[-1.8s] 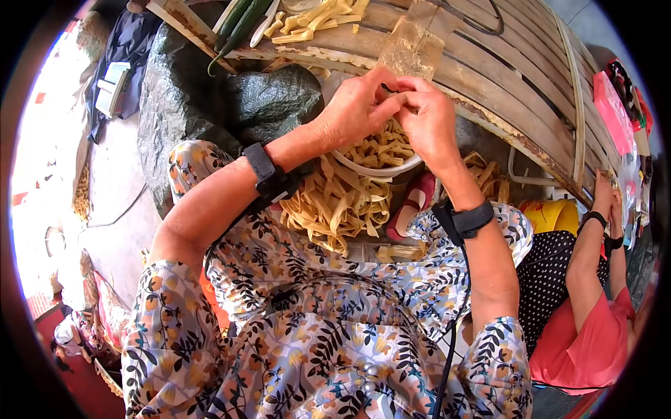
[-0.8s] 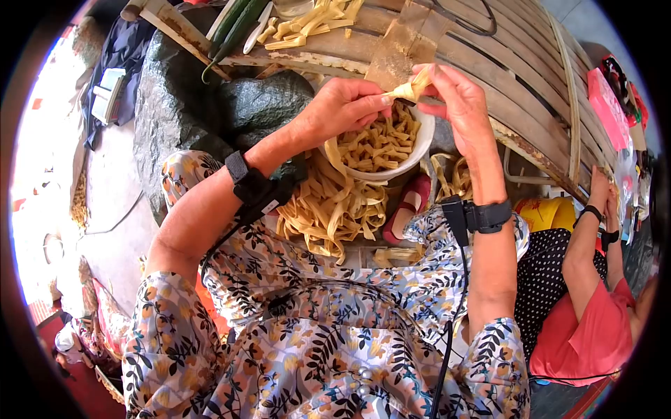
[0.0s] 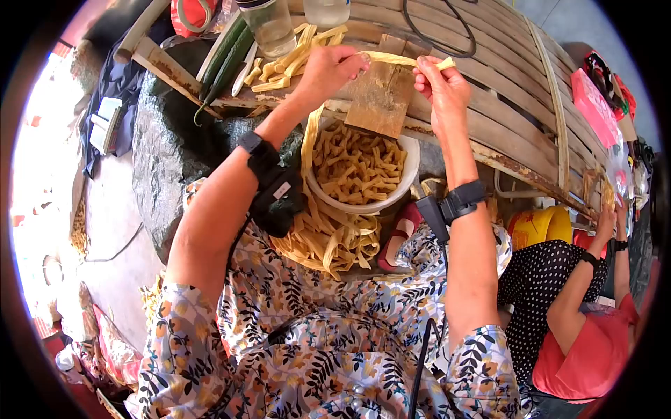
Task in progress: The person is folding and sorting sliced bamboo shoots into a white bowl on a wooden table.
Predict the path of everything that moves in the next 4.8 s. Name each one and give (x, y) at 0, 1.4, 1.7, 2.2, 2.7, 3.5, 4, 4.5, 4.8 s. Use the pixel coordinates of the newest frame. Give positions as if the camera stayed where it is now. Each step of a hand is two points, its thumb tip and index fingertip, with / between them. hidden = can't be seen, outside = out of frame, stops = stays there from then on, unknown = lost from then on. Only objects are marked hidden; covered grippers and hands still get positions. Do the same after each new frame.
pale yellow bamboo shoot strip: (390, 59) (372, 143) (389, 171) (369, 159) (374, 146) (379, 148) (381, 115) (388, 54) (366, 61)
left hand: (365, 59)/(365, 70) (360, 145)/(363, 140) (361, 171)/(371, 162) (377, 158)/(386, 174) (372, 141)/(368, 145) (369, 145)/(368, 163) (361, 120)/(364, 134) (358, 53)/(357, 60) (352, 64)/(351, 70)
right hand: (423, 59)/(421, 59) (406, 133)/(403, 125) (385, 162)/(383, 174) (361, 155)/(358, 139) (370, 146)/(369, 150) (385, 141)/(380, 135) (416, 105)/(413, 103) (423, 59)/(422, 57) (422, 77)/(423, 77)

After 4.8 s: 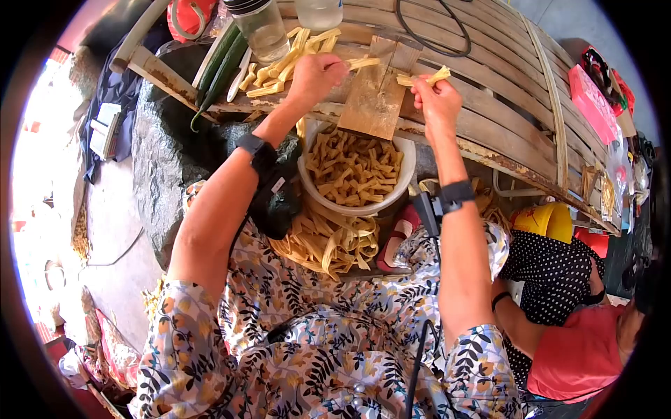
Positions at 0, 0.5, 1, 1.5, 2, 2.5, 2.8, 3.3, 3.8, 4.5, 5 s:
pale yellow bamboo shoot strip: (359, 64) (390, 160) (364, 144) (368, 135) (363, 141) (373, 134) (370, 137) (371, 122) (379, 111) (326, 120) (344, 114)
left hand: (345, 67)/(344, 74) (366, 164)/(370, 152) (364, 152)/(371, 169) (355, 121)/(360, 127) (359, 126)/(364, 132) (360, 141)/(365, 154) (357, 138)/(360, 155) (351, 121)/(347, 139) (349, 107)/(358, 125) (325, 62)/(345, 67) (342, 102)/(353, 104)
right hand: (414, 78)/(416, 78) (381, 137)/(379, 140) (358, 141)/(349, 138) (365, 142)/(372, 133) (378, 129)/(378, 130) (375, 133)/(373, 137) (380, 131)/(377, 128) (393, 112)/(389, 111) (419, 95)/(410, 99) (374, 126)/(384, 89) (340, 128)/(337, 116)

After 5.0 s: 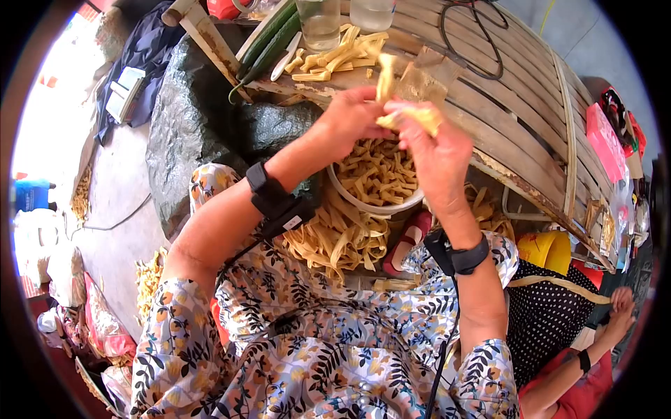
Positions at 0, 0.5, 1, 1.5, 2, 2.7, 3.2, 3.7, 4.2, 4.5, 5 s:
pale yellow bamboo shoot strip: (396, 110) (398, 144) (399, 125) (396, 160) (378, 113) (374, 118) (370, 118) (385, 118) (390, 116) (405, 149) (402, 141)
left hand: (392, 99)/(400, 103) (387, 129)/(413, 116) (389, 131)/(396, 115) (386, 145)/(387, 139) (343, 64)/(324, 95) (381, 108)/(370, 117) (366, 96)/(362, 104) (370, 94)/(370, 108) (370, 97)/(353, 119) (403, 129)/(386, 154) (390, 116)/(366, 138)
right hand: (398, 121)/(395, 110) (410, 126)/(397, 146) (413, 126)/(401, 124) (398, 144)/(388, 144) (404, 143)/(397, 148) (397, 147)/(391, 164) (400, 146)/(395, 163) (415, 139)/(405, 133) (420, 137)/(415, 135) (386, 154)/(387, 137) (396, 141)/(377, 145)

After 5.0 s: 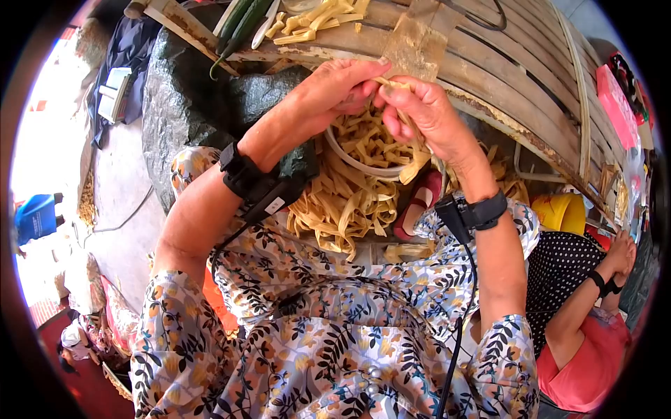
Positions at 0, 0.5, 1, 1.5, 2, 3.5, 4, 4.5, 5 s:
pale yellow bamboo shoot strip: (398, 92) (381, 67) (386, 96) (385, 95) (395, 76) (393, 10) (403, 22) (408, 33) (395, 31)
short knotted bamboo shoot piece: hidden hidden hidden hidden hidden (441, 36) (445, 55) (442, 57) (444, 60)
left hand: (381, 65)/(356, 91) (327, 37)/(322, 65) (390, 114)/(403, 99) (383, 106)/(393, 94) (378, 87)/(383, 75) (381, 14)/(385, 18) (385, 20)/(401, 23) (390, 28)/(395, 32) (374, 19)/(384, 23)
right hand: (391, 92)/(371, 99) (424, 99)/(406, 91) (402, 105)/(399, 119) (409, 101)/(400, 120) (426, 70)/(415, 67) (452, 36)/(446, 41) (459, 48)/(431, 46) (452, 46)/(423, 43) (454, 48)/(427, 48)

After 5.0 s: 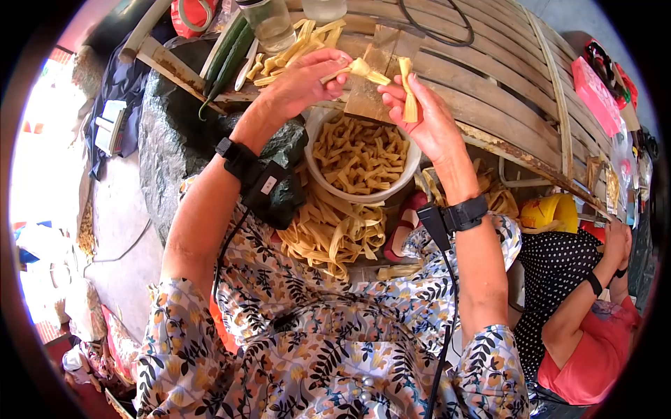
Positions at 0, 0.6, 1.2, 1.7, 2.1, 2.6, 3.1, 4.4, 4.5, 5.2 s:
pale yellow bamboo shoot strip: (361, 69) (375, 89) (371, 91) (378, 79) (395, 49) (395, 48) (408, 60) (392, 95) (390, 92) (377, 96)
short knotted bamboo shoot piece: (408, 90) (406, 93) (399, 96) (406, 84) (426, 52) (426, 50) (431, 59) (403, 106) (402, 103) (399, 128)
left hand: (341, 61)/(350, 63) (370, 85)/(371, 90) (371, 86)/(369, 94) (372, 70)/(373, 73) (385, 46)/(384, 44) (384, 45)/(385, 45) (367, 45)/(366, 45) (377, 84)/(382, 86) (378, 84)/(382, 86) (369, 82)/(370, 87)
right hand: (415, 77)/(392, 80) (384, 91)/(380, 89) (379, 98)/(378, 94) (390, 79)/(386, 78) (408, 53)/(407, 49) (408, 50)/(409, 47) (418, 58)/(416, 59) (385, 109)/(384, 98) (388, 106)/(385, 93) (383, 101)/(376, 97)

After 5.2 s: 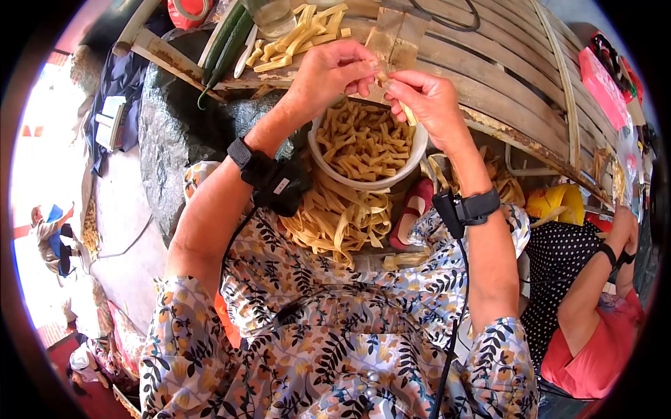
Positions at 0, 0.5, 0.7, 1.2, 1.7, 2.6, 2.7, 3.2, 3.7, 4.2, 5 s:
pale yellow bamboo shoot strip: (384, 80) (388, 68) (391, 65) (399, 55) (405, 40) (397, 39) (396, 39) (410, 46) (397, 61) (366, 145) hidden
short knotted bamboo shoot piece: (408, 113) (416, 100) (420, 94) (427, 82) hidden hidden hidden hidden hidden hidden hidden
left hand: (375, 65)/(377, 70) (367, 61)/(376, 59) (366, 57)/(374, 56) (376, 48)/(381, 45) (389, 33)/(390, 29) (390, 34)/(391, 32) (388, 34)/(391, 32) (384, 35)/(386, 32) (382, 53)/(386, 53) (345, 110)/(348, 115) (329, 127)/(329, 134)
right hand: (391, 84)/(383, 81) (401, 81)/(398, 61) (406, 75)/(402, 57) (419, 58)/(411, 50) (426, 45)/(423, 39) (405, 41)/(406, 38) (404, 40)/(405, 38) (404, 44)/(405, 41) (408, 60)/(406, 61) (388, 136)/(387, 144) (349, 207)/(356, 202)

